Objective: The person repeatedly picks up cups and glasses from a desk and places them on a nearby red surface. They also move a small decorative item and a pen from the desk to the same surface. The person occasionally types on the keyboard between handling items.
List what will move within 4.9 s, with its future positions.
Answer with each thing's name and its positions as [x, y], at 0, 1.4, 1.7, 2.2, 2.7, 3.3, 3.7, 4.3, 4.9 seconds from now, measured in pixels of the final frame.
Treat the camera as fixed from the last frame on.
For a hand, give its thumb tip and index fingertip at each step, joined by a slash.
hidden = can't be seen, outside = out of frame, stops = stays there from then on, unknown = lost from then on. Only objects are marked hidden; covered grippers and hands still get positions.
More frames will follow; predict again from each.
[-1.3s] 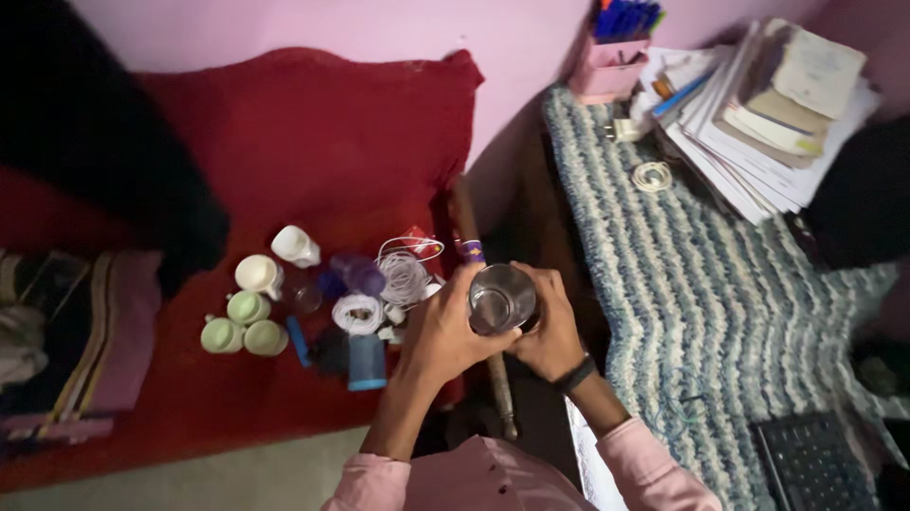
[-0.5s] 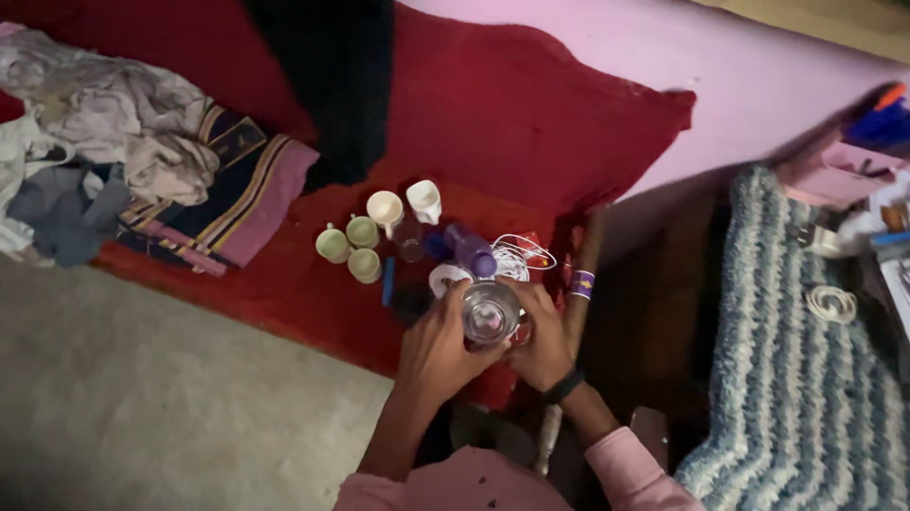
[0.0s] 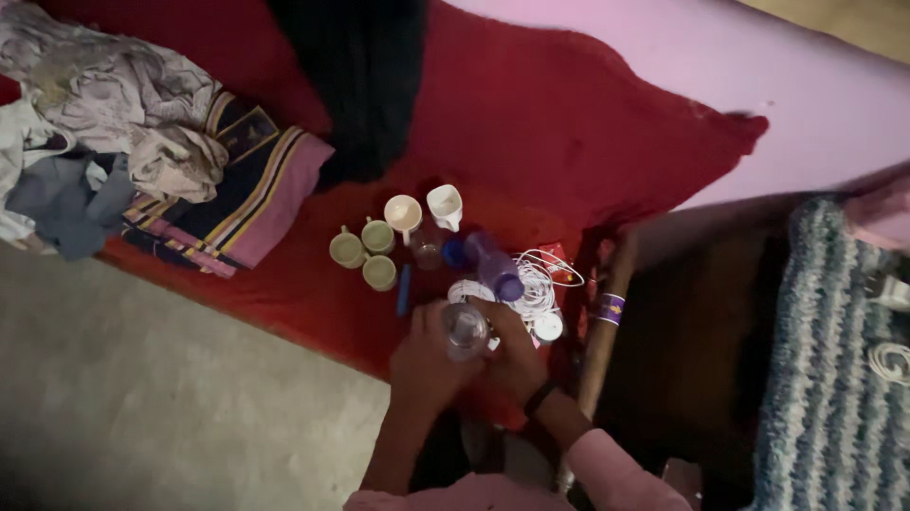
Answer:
clear glass cup: [465, 331] [422, 288] [423, 284] [421, 274] stops
left hand: [485, 352]/[447, 304] [433, 286]/[425, 274] [427, 288]/[412, 276] [424, 295]/[405, 276] [414, 281]/[401, 250] [451, 268]/[428, 233] [464, 270]/[441, 236] [542, 295]/[522, 248] [648, 381]/[650, 322]
right hand: [465, 353]/[470, 303] [435, 322]/[428, 292] [420, 322]/[422, 291] [417, 301]/[418, 275] [446, 281]/[456, 244] [472, 269]/[496, 222] [483, 267]/[512, 225] [554, 297]/[595, 259] [657, 387]/[716, 361]

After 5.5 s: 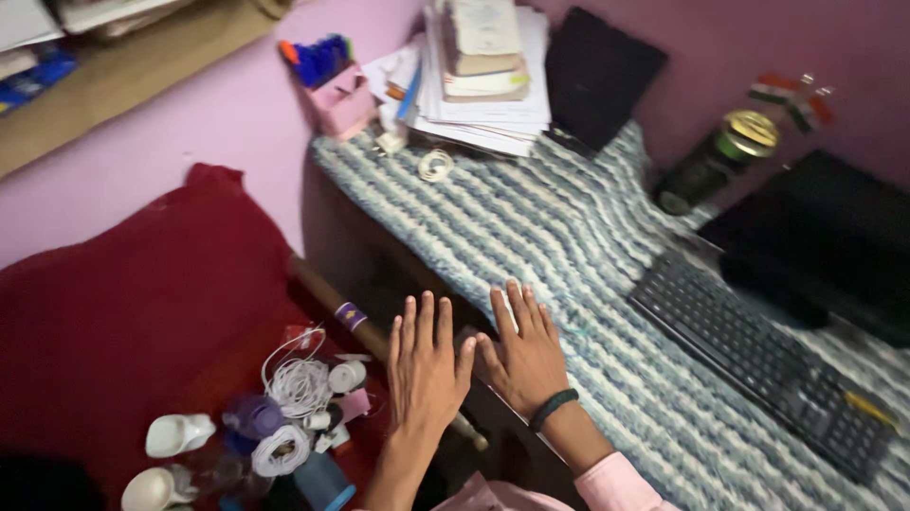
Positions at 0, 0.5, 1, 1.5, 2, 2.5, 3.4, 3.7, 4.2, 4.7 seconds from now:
clear glass cup: hidden outside outside outside outside outside outside outside outside [823, 482]
left hand: [469, 340]/[441, 299] [540, 348]/[525, 306] [626, 371]/[623, 327] [748, 416]/[756, 376] [870, 430]/[880, 392] [901, 441]/[907, 395] [840, 412]/[834, 372] [833, 409]/[826, 370] [841, 414]/[834, 369] [835, 482]/[827, 398]
right hand: [483, 340]/[498, 290] [551, 348]/[578, 306] [636, 375]/[674, 341] [761, 421]/[818, 398] [867, 438]/outside outside outside outside outside [803, 474]/[881, 475]

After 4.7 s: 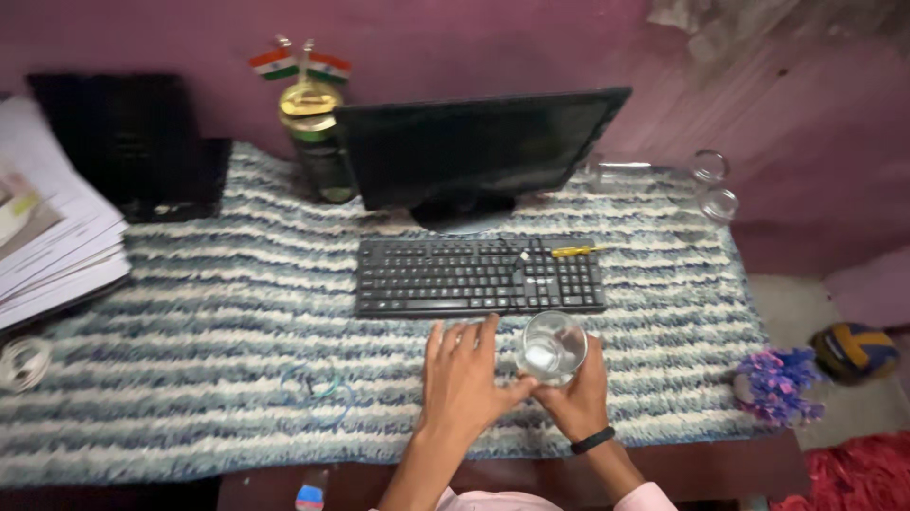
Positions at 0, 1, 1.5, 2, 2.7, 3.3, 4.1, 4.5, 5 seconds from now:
clear glass cup: [552, 348] [328, 435] [233, 507] outside outside outside outside outside outside
left hand: [531, 383]/[490, 315] [336, 483]/[279, 418] outside/[151, 506] outside outside outside outside outside outside
right hand: [524, 377]/[561, 332] [328, 485]/[333, 395] outside/[220, 466] outside outside outside outside outside outside

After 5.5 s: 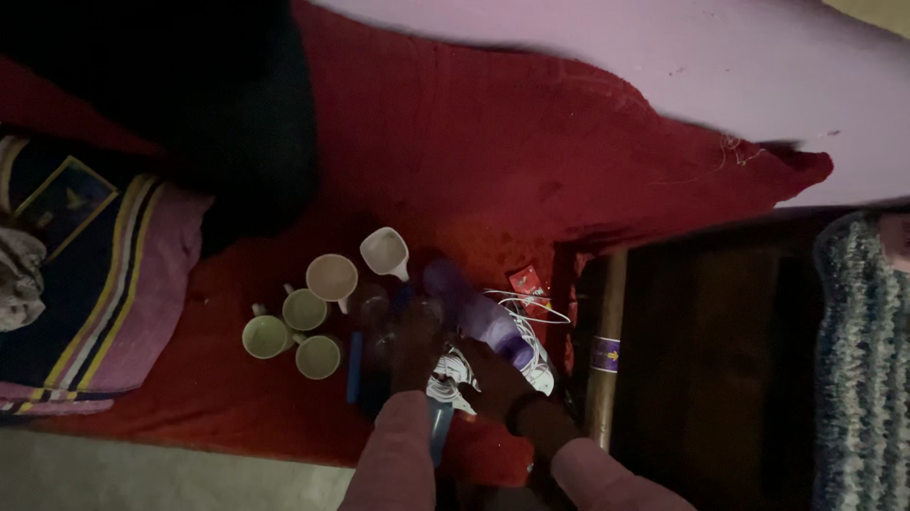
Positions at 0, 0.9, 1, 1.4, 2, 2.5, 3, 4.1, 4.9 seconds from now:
clear glass cup: [428, 314] [432, 292] stops
left hand: [447, 326]/[430, 300] [446, 360]/[432, 319] [449, 374]/[434, 332] [495, 401]/[475, 354] [611, 462]/[594, 400] outside/[735, 462] outside outside outside
right hand: [463, 388]/[455, 336] [462, 366]/[468, 313] [467, 369]/[475, 320] [515, 406]/[534, 347] [617, 453]/[660, 401] outside/[836, 508] outside outside outside

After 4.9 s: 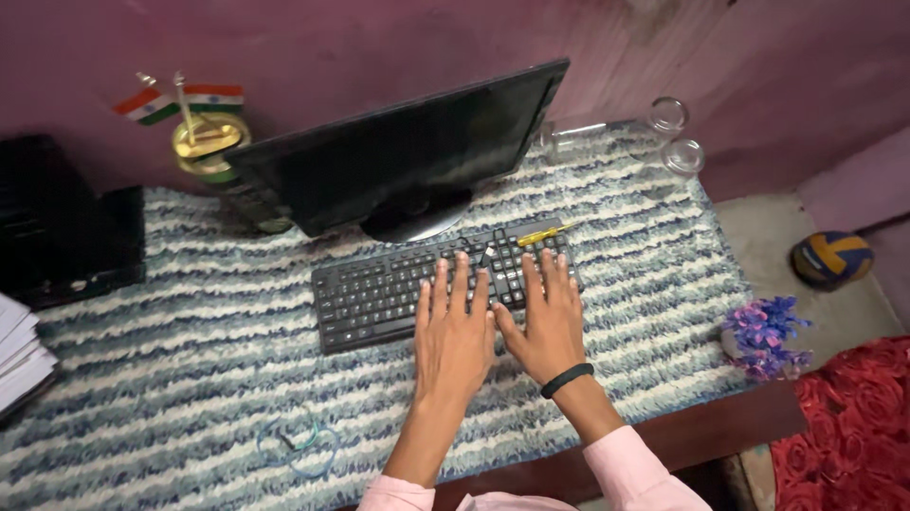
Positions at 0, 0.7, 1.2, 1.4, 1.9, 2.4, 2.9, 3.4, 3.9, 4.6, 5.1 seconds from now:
clear glass mug: [574, 139] [574, 139] [570, 139] [575, 139] [589, 166] [529, 280] [438, 370] [332, 459] outside outside outside
left hand: [491, 315]/[480, 272] [513, 271]/[505, 230] [488, 276]/[480, 235] [484, 274]/[475, 232] [483, 283]/[469, 240] [499, 322]/[462, 275] [465, 401]/[419, 352] [377, 492]/[301, 456] outside outside outside
right hand: [498, 306]/[530, 257] [555, 172]/[604, 139] [546, 150]/[617, 111] [548, 153]/[609, 121] [560, 195]/[622, 150] [523, 332]/[565, 259] [465, 415]/[448, 354] [338, 501]/[334, 403] outside/[219, 509] outside outside

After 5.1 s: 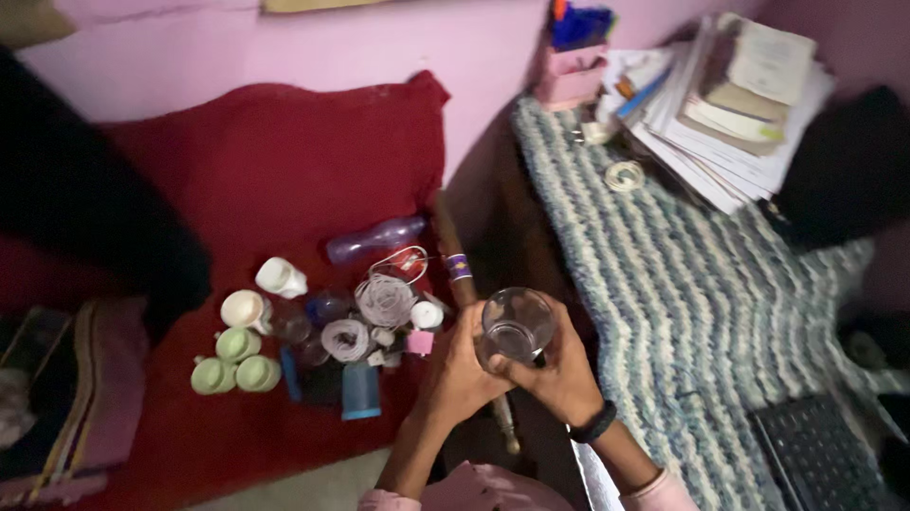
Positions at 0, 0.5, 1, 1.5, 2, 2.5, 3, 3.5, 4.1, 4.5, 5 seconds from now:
clear glass mug: [516, 326] [437, 325] [397, 314] [354, 279] [353, 277] [345, 259] [342, 278] [343, 267] stops
left hand: [522, 371]/[492, 305] [452, 360]/[412, 307] [412, 347]/[367, 313] [365, 295]/[346, 294] [374, 266]/[364, 266] [373, 263]/[346, 255] [368, 280]/[351, 272] [358, 293]/[330, 274] [370, 299]/[348, 266] [407, 289]/[381, 251] [460, 285]/[437, 242]
right hand: [496, 365]/[525, 296] [433, 356]/[444, 289] [406, 302]/[411, 281] [364, 291]/[376, 277] [369, 277]/[376, 275] [412, 287]/[408, 288] [418, 294]/[416, 299] [386, 285]/[392, 266] [402, 313]/[407, 270] [420, 301]/[433, 255] [490, 295]/[513, 254]

